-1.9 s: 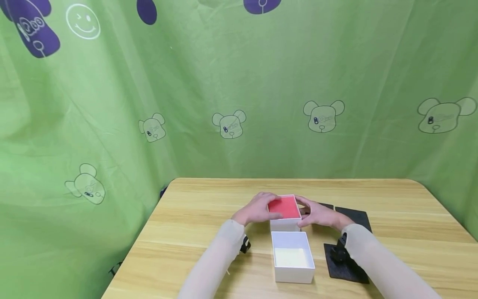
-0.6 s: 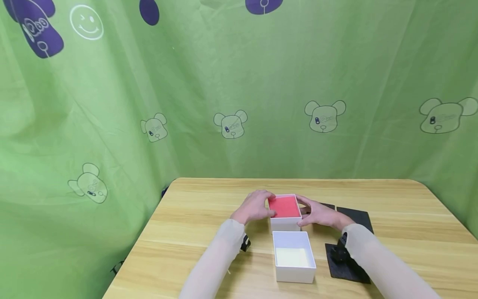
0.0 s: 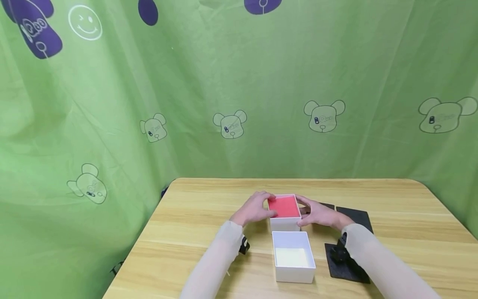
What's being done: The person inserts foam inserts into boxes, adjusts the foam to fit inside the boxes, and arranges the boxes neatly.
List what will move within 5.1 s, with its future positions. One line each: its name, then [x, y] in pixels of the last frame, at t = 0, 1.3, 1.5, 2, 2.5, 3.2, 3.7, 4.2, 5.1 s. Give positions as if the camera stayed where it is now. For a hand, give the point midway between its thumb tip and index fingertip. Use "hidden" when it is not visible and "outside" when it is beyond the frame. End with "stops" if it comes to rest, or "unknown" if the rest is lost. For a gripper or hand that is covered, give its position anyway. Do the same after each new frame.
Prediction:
black foam square: [347, 267] [347, 267] [347, 267] [347, 267] [345, 262] [345, 262] [346, 260] [346, 261] [344, 241]
left hand: [288, 204] [288, 233] [290, 240] [292, 246] [290, 244] [292, 249] unknown
right hand: [305, 207] [329, 221] [336, 231] [347, 252] [351, 258] [349, 256] [349, 258] [350, 260] [347, 239]

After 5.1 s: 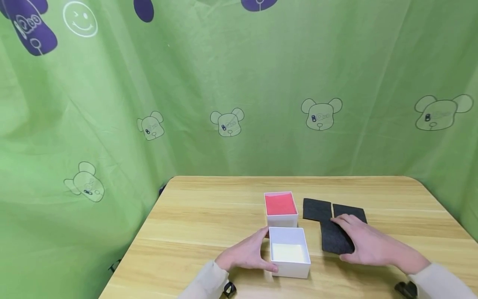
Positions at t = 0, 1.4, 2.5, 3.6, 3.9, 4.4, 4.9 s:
black foam square: [340, 238] [293, 242] [288, 246] stops
right hand: [343, 236] [302, 239] [293, 240] [285, 239] [286, 238] [289, 238] [299, 239]

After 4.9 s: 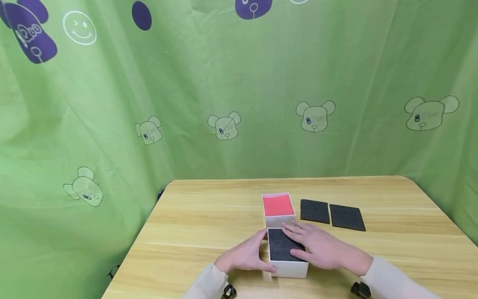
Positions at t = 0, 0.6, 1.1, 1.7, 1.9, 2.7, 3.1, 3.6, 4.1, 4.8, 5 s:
right hand: [296, 238] [307, 241] [307, 244] [303, 244] [300, 244] [287, 244] [287, 245] [291, 246] [300, 244] [311, 236] [326, 223]

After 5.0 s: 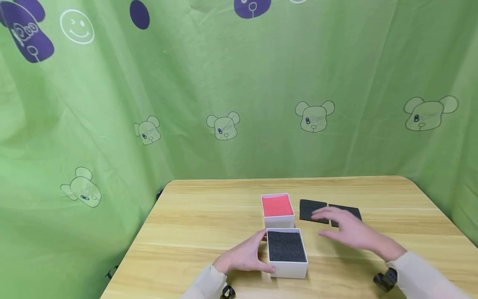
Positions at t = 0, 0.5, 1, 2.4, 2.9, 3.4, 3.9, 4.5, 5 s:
black foam square: [348, 214] [348, 214] [344, 216] [343, 216] [343, 218] [335, 220] [320, 226] [299, 240] [289, 244]
right hand: [326, 224] [353, 216] [350, 212] [349, 215] [348, 217] [338, 216] [324, 222] [305, 235] [295, 241]

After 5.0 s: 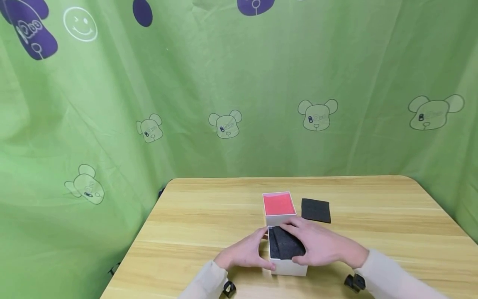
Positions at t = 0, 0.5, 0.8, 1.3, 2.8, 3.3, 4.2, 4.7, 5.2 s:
right hand: [296, 239] [291, 238] [290, 237] [289, 239] [293, 240] [299, 241] [308, 240] [306, 243] [299, 244]

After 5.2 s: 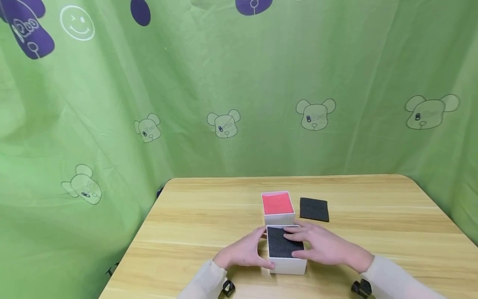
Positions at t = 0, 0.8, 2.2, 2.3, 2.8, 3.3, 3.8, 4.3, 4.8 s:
black foam square: [314, 209] [314, 209] [314, 209] [314, 209] [314, 209] [312, 208] [312, 208] [315, 214] [321, 224]
right hand: [298, 243] [287, 243] [308, 216] [312, 211] [324, 207] [322, 206] [319, 206] [322, 212] [327, 221]

